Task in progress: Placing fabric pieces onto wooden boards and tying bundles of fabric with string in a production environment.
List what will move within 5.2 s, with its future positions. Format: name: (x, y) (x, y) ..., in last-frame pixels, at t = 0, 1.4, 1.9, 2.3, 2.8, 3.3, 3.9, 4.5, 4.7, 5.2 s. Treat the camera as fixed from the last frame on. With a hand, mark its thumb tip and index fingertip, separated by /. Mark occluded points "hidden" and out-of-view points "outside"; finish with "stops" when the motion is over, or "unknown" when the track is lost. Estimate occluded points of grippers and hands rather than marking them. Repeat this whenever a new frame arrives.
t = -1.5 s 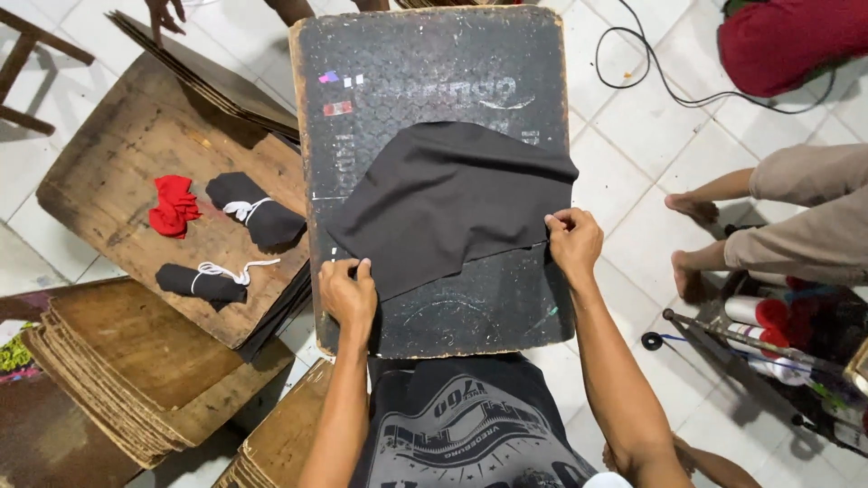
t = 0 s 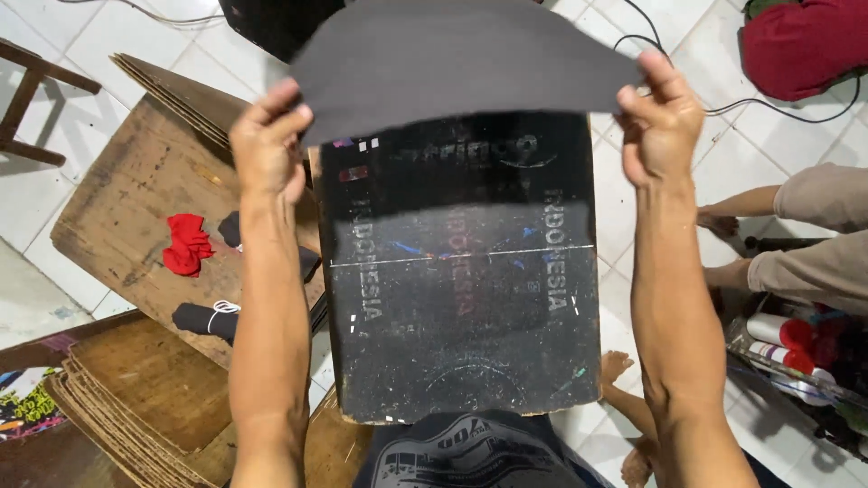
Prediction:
dark grey sleeve-shaped fabric piece: (458, 57) (453, 173) (453, 178) (454, 178) (454, 179) (455, 177) (455, 177) (457, 178) (454, 176) (450, 178)
left hand: (314, 113)/(291, 84) (341, 250)/(339, 239) (342, 257)/(340, 247) (340, 258)/(339, 249) (322, 174)/(318, 160) (318, 183)/(319, 174) (322, 174)/(316, 178) (316, 176)/(314, 175) (305, 175)/(306, 171) (445, 234)/(427, 203)
right hand: (615, 92)/(640, 57) (571, 229)/(571, 219) (572, 239)/(572, 229) (573, 239)/(573, 231) (583, 162)/(587, 141) (581, 160)/(594, 151) (591, 154)/(592, 153) (589, 152)/(595, 155) (597, 154)/(599, 148) (558, 231)/(572, 204)

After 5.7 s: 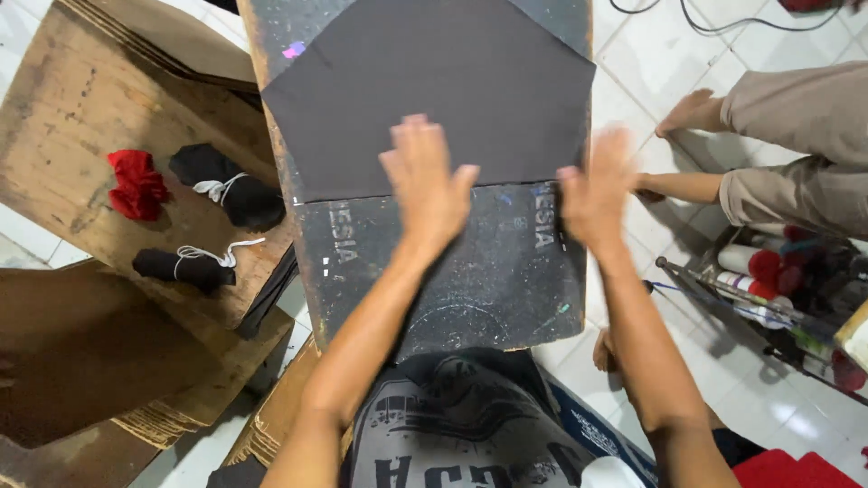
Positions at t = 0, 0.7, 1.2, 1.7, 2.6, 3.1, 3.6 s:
left hand: (468, 167)/(427, 122) (439, 176)/(381, 146) (415, 95)/(364, 49) (372, 97)/(309, 57) (325, 376)/(298, 378) outside outside
right hand: (562, 171)/(592, 133) (490, 176)/(499, 131) (438, 128)/(432, 77) (403, 65)/outside (448, 271)/(446, 238) (373, 442)/(358, 430) (387, 472)/(387, 447)

